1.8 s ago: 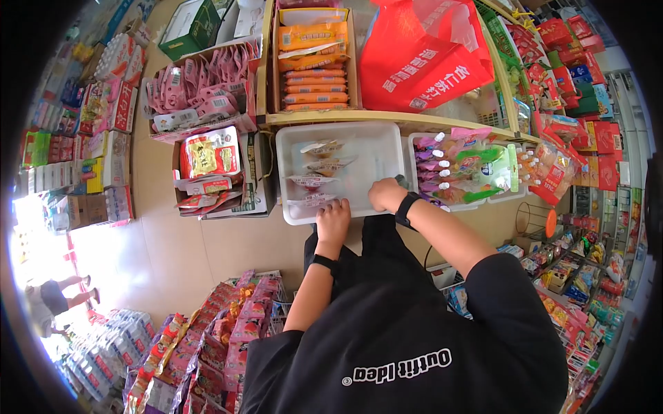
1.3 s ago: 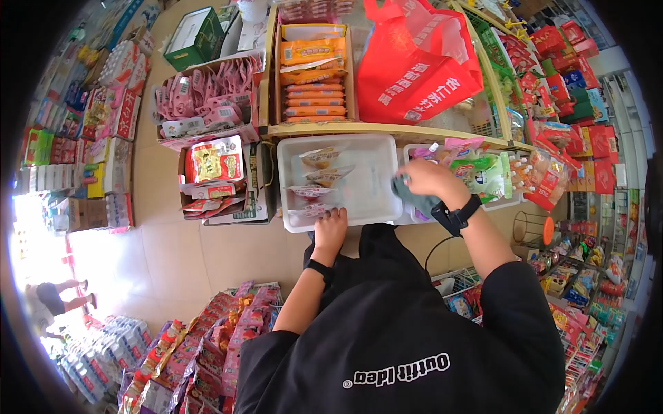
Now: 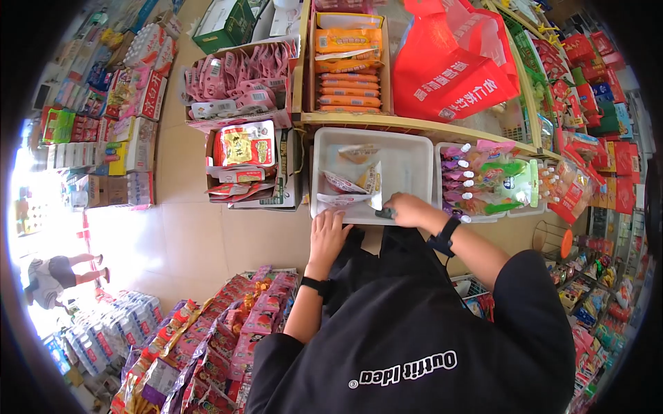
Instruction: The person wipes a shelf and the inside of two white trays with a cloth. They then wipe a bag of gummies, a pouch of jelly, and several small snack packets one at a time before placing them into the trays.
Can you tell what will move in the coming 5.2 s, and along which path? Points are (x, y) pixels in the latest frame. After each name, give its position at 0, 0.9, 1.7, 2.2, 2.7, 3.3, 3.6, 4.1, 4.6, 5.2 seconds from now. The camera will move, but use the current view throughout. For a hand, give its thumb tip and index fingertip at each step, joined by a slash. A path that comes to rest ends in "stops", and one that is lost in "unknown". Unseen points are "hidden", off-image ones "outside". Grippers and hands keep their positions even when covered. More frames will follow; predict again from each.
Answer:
green cloth: (385, 212) (322, 206) (366, 212) (456, 191) (360, 233) (321, 243) (320, 238) (322, 238) (328, 233) (322, 237)
yellow snack packet: (372, 183) (372, 183) (372, 183) (372, 183) (372, 183) (414, 165) (407, 150) (400, 151) stops
pink snack packet: (342, 199) (342, 199) (342, 199) (342, 199) (342, 199) (342, 199) (342, 199) (338, 190) (397, 168) hidden
left hand: (350, 221)/(342, 209) (313, 215)/(313, 212) (339, 228)/(343, 231) (365, 212)/(365, 222) (340, 228)/(334, 201) (305, 241)/(312, 221) (302, 238)/(310, 215) (309, 213)/(312, 226) (317, 204)/(322, 218) (310, 205)/(315, 224)
right hand: (397, 212)/(385, 206) (322, 204)/(316, 201) (370, 194)/(352, 188) (472, 175)/(462, 158) (379, 226)/(366, 205) (424, 147)/(426, 147) (423, 140)/(424, 134) (351, 184)/(348, 178) (411, 166)/(416, 162) (374, 169)/(378, 157)

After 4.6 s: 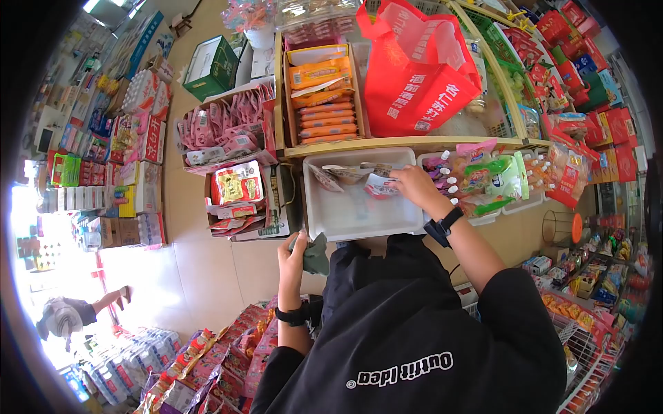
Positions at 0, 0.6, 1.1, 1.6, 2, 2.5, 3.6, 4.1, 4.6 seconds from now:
green cloth: (315, 255) (311, 258) (307, 264) (316, 258) (324, 259) (317, 268) (334, 297) (344, 300) (359, 296)
pink snack packet: (326, 179) (326, 179) (340, 200) (350, 197) stops
left hand: (302, 229)/(309, 241) (296, 231)/(303, 247) (294, 239)/(301, 251) (305, 233)/(311, 245) (311, 233)/(319, 241) (305, 242)/(311, 254) (331, 298)/(316, 299) (334, 307)/(319, 304) (355, 310)/(339, 309)
right hand: (390, 182)/(394, 178) (352, 191)/(355, 180) (364, 192)/(363, 190) (398, 161)/(395, 156) (369, 161)/(365, 153) (346, 166)/(342, 162) (344, 291)/(353, 277) (364, 292)/(341, 279) (362, 294)/(360, 282)

